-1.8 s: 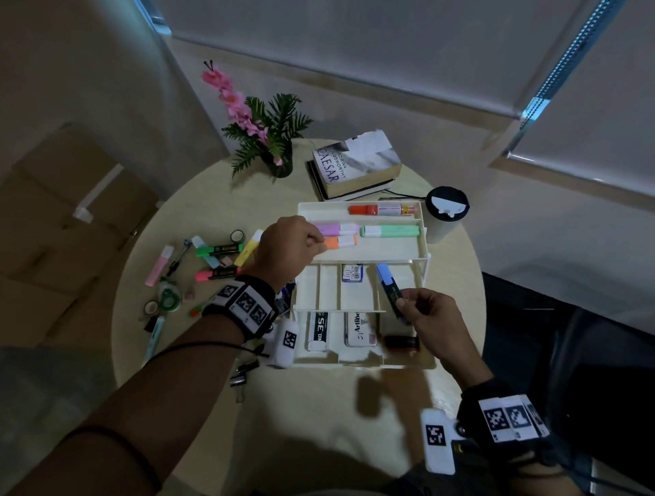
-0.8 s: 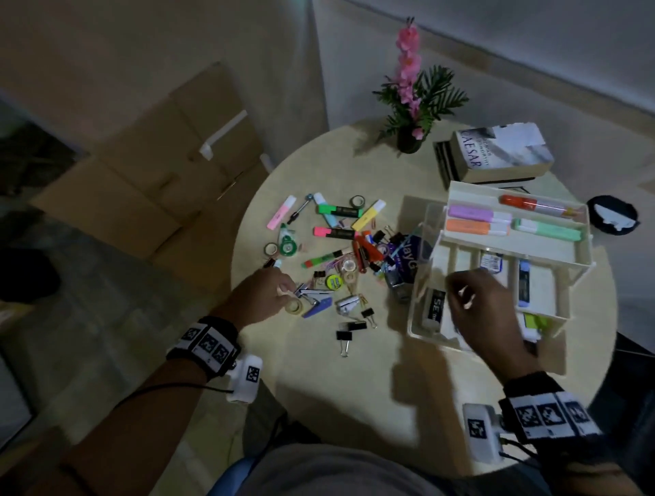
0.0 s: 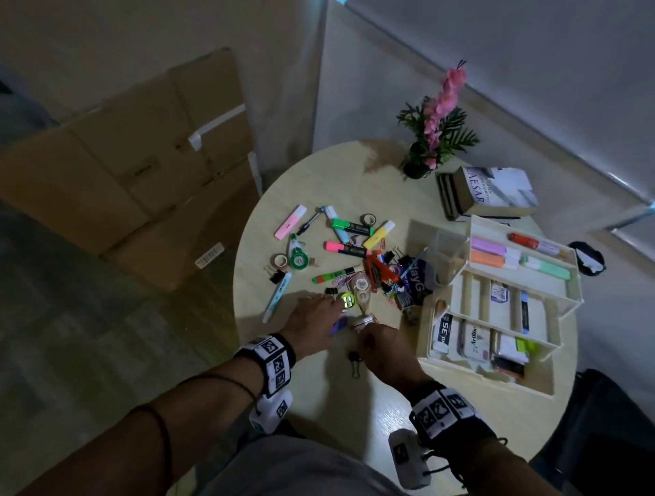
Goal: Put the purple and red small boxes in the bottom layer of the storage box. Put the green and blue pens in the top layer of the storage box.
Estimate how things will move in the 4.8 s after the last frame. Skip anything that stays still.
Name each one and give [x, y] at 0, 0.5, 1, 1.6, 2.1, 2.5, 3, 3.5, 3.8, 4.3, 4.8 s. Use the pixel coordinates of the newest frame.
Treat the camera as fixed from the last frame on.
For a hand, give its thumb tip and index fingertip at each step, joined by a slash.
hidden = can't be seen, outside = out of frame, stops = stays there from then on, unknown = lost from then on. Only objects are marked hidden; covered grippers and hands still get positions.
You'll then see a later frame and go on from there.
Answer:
small blue-purple stapler: [339, 324] [386, 316] [445, 353] [474, 329] [464, 329] [458, 328] stops
small red stapler: [382, 268] [382, 268] [389, 276] [382, 273] [403, 320] [485, 362] [494, 350] [468, 331] [465, 333] hidden hidden
left hand: [334, 333]/[336, 313] [368, 300]/[380, 282] [377, 280]/[397, 265] [376, 283]/[387, 272] [396, 326]/[407, 312] [467, 357]/[493, 348] [482, 355]/[492, 343] [439, 349]/[442, 348] [385, 321]/[388, 317] [345, 317]/[350, 314] [318, 284]/[324, 279]
right hand: [363, 348]/[360, 353] [387, 319]/[377, 322] [452, 357]/[438, 366] [472, 328]/[471, 353] [454, 321]/[451, 342] [501, 350]/[495, 352] [506, 352]/[501, 355] [472, 334]/[473, 335] [474, 330]/[472, 345] [411, 267]/[405, 269] [379, 275]/[396, 278]

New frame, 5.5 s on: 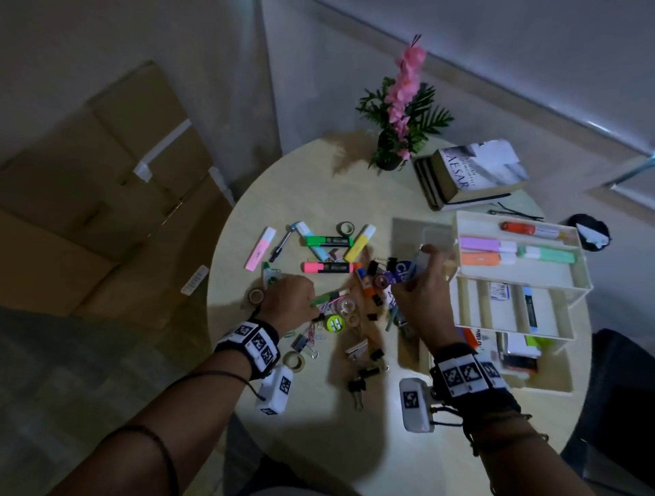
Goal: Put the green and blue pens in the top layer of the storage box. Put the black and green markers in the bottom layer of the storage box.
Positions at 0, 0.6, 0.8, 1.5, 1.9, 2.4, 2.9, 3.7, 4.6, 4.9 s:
green pen: [326, 298] [420, 243] [472, 232] [486, 217] [487, 228] stops
thin blue pen: [418, 261] [615, 238] [599, 227] [536, 235] [526, 237] [514, 238] hidden hidden hidden hidden
black and silver pen: [281, 244] [281, 244] [281, 244] [281, 244] [281, 244] [281, 244] [281, 244] [281, 244] [284, 242] [289, 233]
black highlighter with green cap: [329, 241] [329, 241] [329, 241] [329, 241] [329, 241] [329, 241] [329, 241] [314, 244] [331, 236] [345, 237]
left hand: [319, 311]/[309, 305] [406, 259]/[408, 255] [461, 245]/[462, 241] [480, 221]/[482, 218] [479, 227]/[478, 225] [475, 226]/[475, 225] [352, 275]/[359, 272] [261, 277]/[264, 269] [280, 250]/[274, 252] [282, 245]/[281, 247]
right hand: [394, 281]/[422, 250] [627, 240]/outside [635, 223]/outside [557, 239]/[557, 234] [552, 247]/[546, 237] [552, 256]/[547, 242] [456, 261]/[450, 253] [312, 260]/[319, 237] [327, 239]/[330, 244] [334, 234]/[338, 241]

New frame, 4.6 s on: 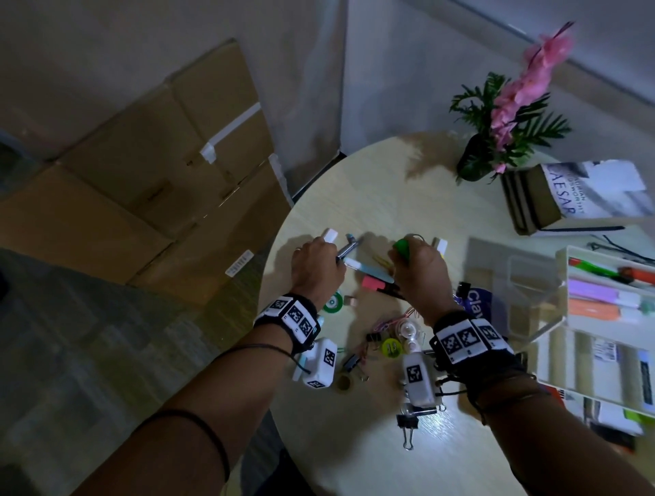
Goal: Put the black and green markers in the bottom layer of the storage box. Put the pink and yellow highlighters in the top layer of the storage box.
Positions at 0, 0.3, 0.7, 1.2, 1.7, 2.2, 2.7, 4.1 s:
black and silver pen: [347, 248] [356, 241] [484, 251] [629, 289] outside [649, 286] [631, 281] [631, 281]
black highlighter with green cap: [403, 251] [423, 256] [530, 310] outside outside outside outside outside
left hand: [342, 257]/[334, 258] [348, 253]/[345, 255] [467, 260]/[469, 256] [622, 292]/[616, 286] outside/[652, 281] [654, 294]/outside [569, 305]/[578, 294] [327, 261]/[315, 258]
right hand: [397, 253]/[399, 259] [411, 251]/[413, 259] [522, 314]/[518, 310] outside outside outside outside [434, 268]/[446, 272]

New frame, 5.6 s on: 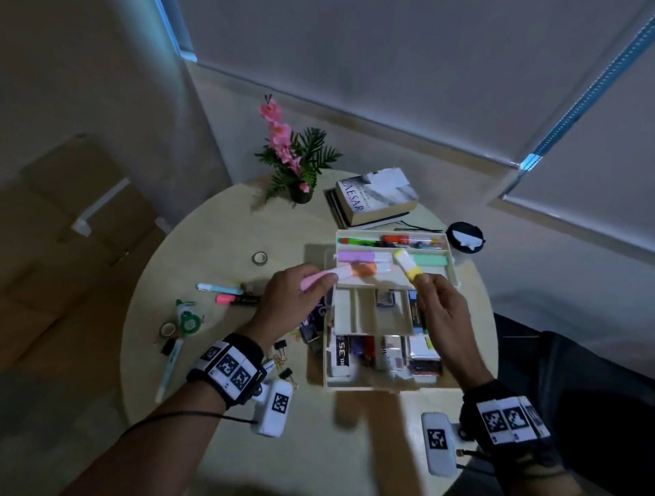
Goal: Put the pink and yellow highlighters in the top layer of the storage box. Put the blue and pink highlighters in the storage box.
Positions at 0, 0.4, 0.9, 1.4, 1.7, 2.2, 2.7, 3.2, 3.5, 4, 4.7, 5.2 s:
pastel pink highlighter: [325, 276] [361, 270] [365, 268] [368, 275] [371, 278] [364, 279] stops
pastel yellow highlighter: [408, 266] [445, 272] [422, 271] [412, 269] [413, 268] [424, 269] stops
light blue marker pen: [169, 369] [169, 369] [169, 369] [169, 369] [169, 369] [169, 369] [169, 369] [169, 369] [165, 377] [178, 364] [297, 268] [375, 228]
black highlighter with pink cap: [238, 300] [238, 300] [238, 300] [238, 300] [238, 300] [238, 300] [238, 300] [237, 303] [237, 308] [255, 326] [390, 302] [454, 313]
left hand: [332, 276]/[321, 291] [351, 270]/[356, 267] [360, 267]/[363, 262] [367, 276]/[371, 269] [365, 277]/[371, 269] [352, 295]/[353, 276] [197, 340]/[203, 331] [154, 349]/[162, 341] [172, 344]/[168, 332] [177, 368]/[167, 355] [280, 274]/[286, 276] [359, 229]/[368, 223]
right hand: [423, 278]/[414, 293] [451, 280]/[446, 268] [431, 280]/[426, 270] [422, 277]/[418, 270] [427, 277]/[424, 270] [386, 298]/[382, 285] [269, 311]/[263, 306] [247, 311]/[246, 294] [243, 317]/[250, 311] [265, 346]/[265, 334] [394, 334]/[398, 324] [460, 338]/[464, 330]

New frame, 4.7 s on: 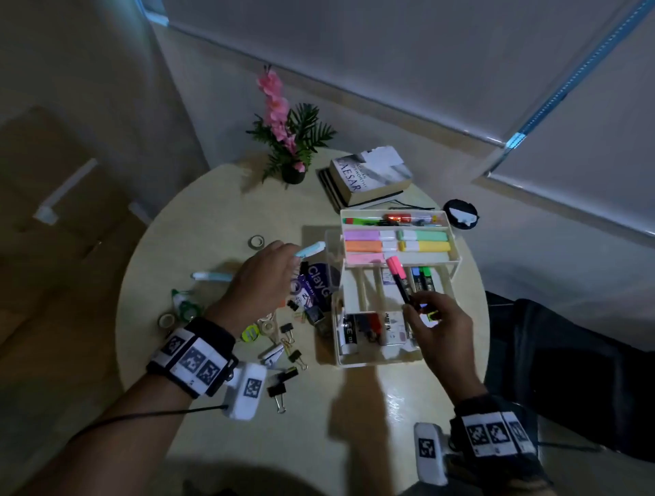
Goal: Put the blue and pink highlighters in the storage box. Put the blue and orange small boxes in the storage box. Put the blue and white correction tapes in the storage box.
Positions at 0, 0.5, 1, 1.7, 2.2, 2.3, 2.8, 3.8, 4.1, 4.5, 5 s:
light blue marker pen: [308, 251] [381, 208] [383, 216] [373, 216] stops
black highlighter with pink cap: [401, 280] [457, 286] [445, 286] stops
pastel blue highlighter: [213, 276] [213, 276] [213, 276] [220, 277] [225, 277] [227, 278] [224, 282] [219, 322] [271, 318] [334, 294] [381, 255]
orange and blue glue stick: [278, 288] [278, 288] [278, 288] [278, 288] [278, 288] [278, 288] [278, 288] [286, 308] [361, 330] [424, 333] [428, 339]
left hand: [293, 258]/[297, 259] [366, 209]/[374, 202] [373, 217]/[374, 212] [255, 249]/[263, 244] [201, 287]/[211, 271] [205, 286]/[215, 272] [211, 295]/[214, 285] [215, 322]/[208, 303] [272, 315]/[261, 297] [337, 300]/[339, 289] [393, 262]/[396, 248]
right hand: [407, 310]/[411, 300] [464, 309]/[468, 302] [449, 301]/[451, 294] [398, 307]/[397, 303] [285, 344]/[284, 343] [285, 346]/[284, 345] [287, 335]/[288, 337] [285, 324]/[295, 328] [370, 346]/[373, 341] [444, 336]/[440, 336] [448, 338]/[446, 334]

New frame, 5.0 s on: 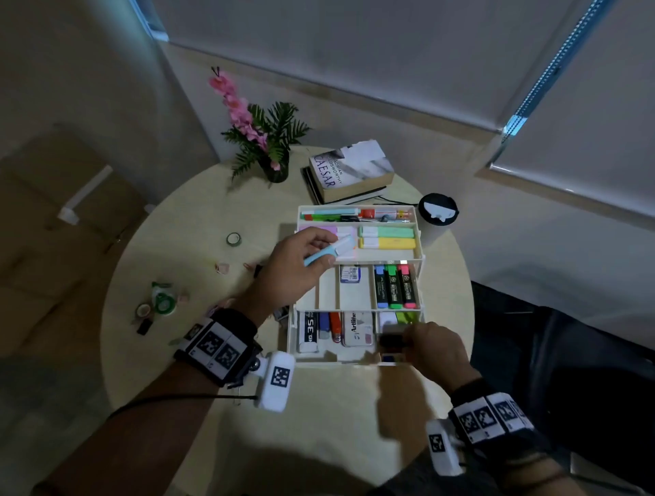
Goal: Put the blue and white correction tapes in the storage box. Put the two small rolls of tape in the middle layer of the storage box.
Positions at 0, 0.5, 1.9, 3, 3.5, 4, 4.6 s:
pastel blue highlighter: [327, 251] [371, 238] [388, 255] stops
orange and blue glue stick: [394, 343] [395, 356] [395, 356] [395, 356] [395, 356] [395, 356] hidden
small dark tape roll: [233, 239] [233, 239] [233, 239] [243, 263] [241, 310] [282, 292] [308, 283]
small brown tape roll: [144, 309] [144, 309] [144, 309] [144, 310] [155, 307] [202, 317] [256, 308]
left hand: [331, 257]/[335, 243] [375, 250]/[368, 236] [209, 326]/[212, 318] [126, 332]/[139, 312] [148, 314]/[147, 314] [196, 323]/[201, 308] [251, 318]/[250, 295]
right hand: [411, 342]/[412, 338] [379, 254]/[380, 235] [248, 297]/[243, 298] [240, 267]/[237, 268] [222, 310]/[214, 305] [275, 303]/[270, 286] [317, 296]/[306, 284]

